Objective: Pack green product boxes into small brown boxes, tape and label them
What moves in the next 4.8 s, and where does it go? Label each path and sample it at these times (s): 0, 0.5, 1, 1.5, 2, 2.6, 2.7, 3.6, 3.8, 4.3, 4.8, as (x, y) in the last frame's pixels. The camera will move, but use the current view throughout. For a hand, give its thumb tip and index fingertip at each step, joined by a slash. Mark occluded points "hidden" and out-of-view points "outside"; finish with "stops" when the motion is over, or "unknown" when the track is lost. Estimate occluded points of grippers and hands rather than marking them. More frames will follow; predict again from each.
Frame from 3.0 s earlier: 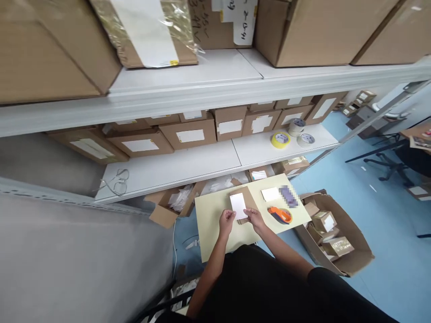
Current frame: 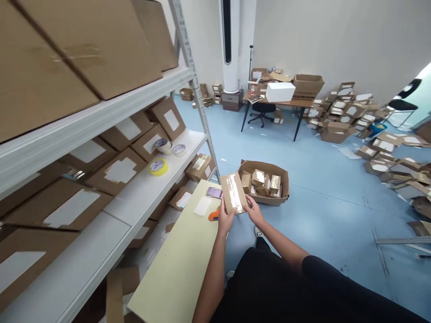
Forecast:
small brown taped box: (233, 193) (267, 168) (285, 165) hidden hidden hidden hidden hidden hidden hidden hidden
orange and blue tape dispenser: (214, 215) (214, 215) (214, 215) (214, 215) (214, 215) (214, 215) (221, 216) (215, 215) (208, 214) (189, 236) (177, 256)
left hand: (236, 208)/(223, 196) (269, 177)/(256, 170) (271, 162)/(260, 156) (257, 168)/(247, 163) (213, 206)/(206, 202) (187, 246)/(181, 244) (196, 243)/(192, 242) (207, 240)/(204, 239) (194, 236)/(190, 235) (168, 247)/(172, 247) (127, 289)/(142, 282)
right hand: (242, 204)/(243, 194) (275, 175)/(273, 170) (297, 151)/(296, 149) (271, 151)/(268, 149) (221, 188)/(217, 185) (207, 218)/(202, 213) (215, 212)/(211, 208) (216, 217)/(215, 214) (210, 217)/(208, 216) (191, 251)/(186, 244) (179, 274)/(185, 260)

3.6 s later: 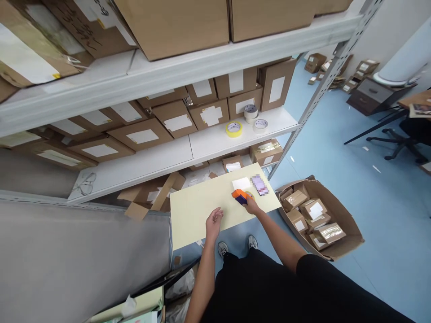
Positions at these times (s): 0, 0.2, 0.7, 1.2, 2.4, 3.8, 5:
orange and blue tape dispenser: (241, 197) (237, 193) (214, 197) (198, 201) (213, 142) hidden hidden
left hand: (221, 212)/(220, 208) (215, 201)/(214, 197) (195, 195)/(197, 197) (161, 198)/(170, 201) (182, 190)/(178, 180) outside outside
right hand: (241, 202)/(242, 199) (236, 199)/(236, 196) (205, 212)/(206, 203) (189, 216)/(199, 211) (215, 149)/(213, 145) outside outside

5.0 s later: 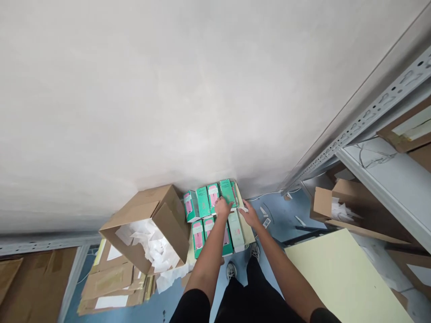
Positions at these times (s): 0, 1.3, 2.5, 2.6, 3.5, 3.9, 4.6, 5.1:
green product box: (227, 191) (263, 229) outside outside (397, 314) (391, 306) (386, 303) (384, 302)
pale green tumbler: hidden hidden hidden hidden (389, 308) (387, 302) (384, 301) (381, 298)
left hand: (232, 202)/(224, 200) (254, 241)/(257, 226) unknown
right hand: (240, 209)/(240, 199) (262, 243)/(267, 224) outside outside unknown

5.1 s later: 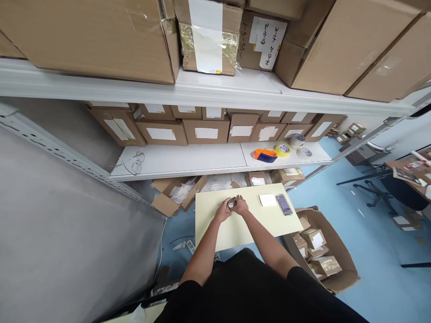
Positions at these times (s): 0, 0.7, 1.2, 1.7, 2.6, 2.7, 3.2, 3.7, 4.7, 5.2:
pale green tumbler: (231, 204) (240, 195) (246, 202) (256, 192) (260, 188) (258, 187) (250, 187) (236, 194) (233, 197) (232, 205)
left hand: (232, 214)/(231, 199) (237, 215)/(227, 196) (253, 195)/(235, 172) (260, 184)/(233, 166) (266, 182)/(240, 162) (265, 183)/(238, 161) (256, 182)/(231, 163) (238, 187)/(234, 175) (236, 202)/(235, 189) (221, 201)/(219, 198)
right hand: (232, 211)/(232, 203) (242, 188)/(245, 181) (249, 191)/(250, 182) (258, 205)/(258, 176) (261, 206)/(264, 176) (258, 207)/(265, 175) (250, 202)/(258, 173) (240, 202)/(242, 183) (237, 203)/(239, 208) (237, 207)/(236, 203)

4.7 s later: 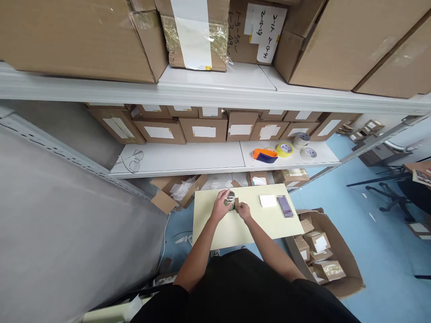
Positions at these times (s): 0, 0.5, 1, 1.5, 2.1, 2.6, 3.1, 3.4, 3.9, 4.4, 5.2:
orange and blue tape dispenser: (265, 155) (265, 155) (265, 155) (265, 155) (265, 155) (265, 155) (262, 154) (258, 166) (273, 211) (283, 223) (286, 232)
green product box: (233, 205) (228, 206) (229, 204) (225, 203) (212, 199) (209, 199) (215, 201) stops
left hand: (231, 203)/(231, 190) (218, 201)/(217, 198) (227, 205)/(224, 199) (222, 203)/(220, 197) (207, 199)/(204, 194) (210, 196)/(206, 189) (230, 201)/(229, 193) (229, 197)/(225, 189) (242, 203)/(236, 196) (249, 222)/(241, 214) outside
right hand: (234, 203)/(236, 209) (234, 208)/(233, 203) (234, 218)/(235, 201) (226, 202)/(227, 202) (214, 201)/(216, 197) (262, 179)/(263, 170) (265, 161)/(263, 157) (261, 174)/(259, 171) (276, 217)/(273, 216) (282, 227)/(280, 221) (221, 295)/(217, 273)

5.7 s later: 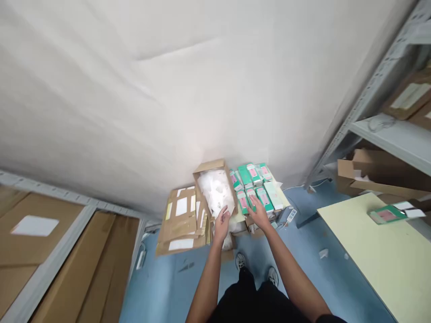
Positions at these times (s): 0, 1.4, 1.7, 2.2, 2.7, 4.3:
flattened brown box with white label: (181, 208) (158, 221) (146, 216) (169, 204) (296, 214) outside
left hand: (229, 212)/(228, 205) (160, 235)/(160, 232) (140, 239)/(146, 231) (159, 225)/(167, 207) (253, 213)/(258, 193) outside/(418, 256)
right hand: (248, 206)/(247, 196) (185, 231)/(188, 218) (179, 222)/(188, 210) (207, 216)/(214, 199) (317, 252)/(326, 231) (410, 276)/(413, 267)

